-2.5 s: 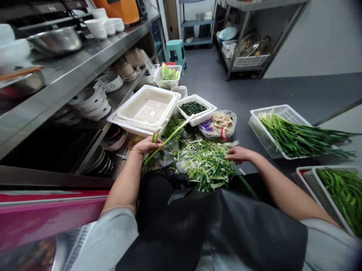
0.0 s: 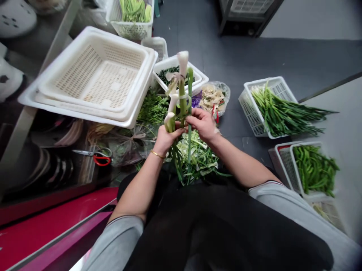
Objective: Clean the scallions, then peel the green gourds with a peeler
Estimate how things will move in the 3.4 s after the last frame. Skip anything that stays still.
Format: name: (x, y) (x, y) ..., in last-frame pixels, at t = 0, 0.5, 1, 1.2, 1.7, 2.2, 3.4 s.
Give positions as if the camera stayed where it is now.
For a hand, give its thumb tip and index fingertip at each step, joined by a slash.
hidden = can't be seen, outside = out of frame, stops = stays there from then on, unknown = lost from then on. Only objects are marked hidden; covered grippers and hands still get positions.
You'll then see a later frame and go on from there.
bunch of scallions: (178, 120) (150, 141) (168, 144) (172, 144) (146, 139) (180, 143) (201, 155)
left hand: (184, 130)/(182, 125) (156, 154)/(154, 149) (177, 153)/(178, 146) (181, 152)/(178, 147) (155, 150)/(155, 146) (189, 157)/(184, 152) (216, 160)/(204, 158)
right hand: (188, 116)/(190, 117) (264, 128)/(264, 134) (178, 136)/(180, 138) (182, 137)/(185, 141) (311, 127)/(302, 131) (195, 138)/(200, 142) (259, 76)/(218, 68)

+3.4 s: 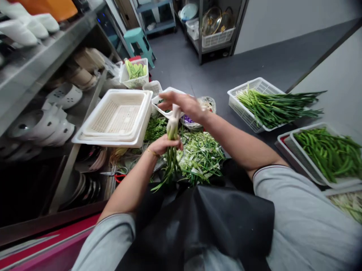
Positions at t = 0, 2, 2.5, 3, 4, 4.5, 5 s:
bunch of scallions: (172, 143) (261, 87) hidden hidden hidden hidden hidden
nested white baskets of dark green chilies: (169, 104) (169, 104) (172, 103) (173, 104) (189, 116) (178, 118) (179, 132)
left hand: (180, 143)/(178, 147) (187, 130)/(185, 132) (166, 114)/(167, 118) (170, 113)/(168, 113) (175, 129)/(174, 126) unknown
right hand: (166, 95)/(157, 96) (259, 97)/(271, 96) (200, 103)/(201, 101) (188, 98)/(193, 96) (204, 116)/(208, 115) (192, 124)/(195, 126) (191, 134)/(192, 134)

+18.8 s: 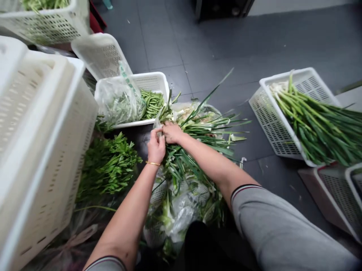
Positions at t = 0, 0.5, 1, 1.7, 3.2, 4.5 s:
clear plastic bag of vegetable scraps: (189, 117) (191, 120) (190, 123) (189, 128) hidden (186, 132)
left hand: (164, 138)/(163, 134) (163, 148)/(166, 132) (186, 146)/(185, 124) (187, 151)/(188, 143) (190, 127)/(186, 121) (194, 133)/(198, 123)

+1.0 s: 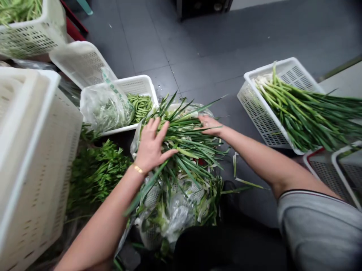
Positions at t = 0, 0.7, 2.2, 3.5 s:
clear plastic bag of vegetable scraps: (179, 125) (179, 129) hidden (176, 134)
left hand: (170, 149)/(168, 127) (175, 152)/(177, 145) (177, 128)/(173, 123) (181, 134)/(184, 125)

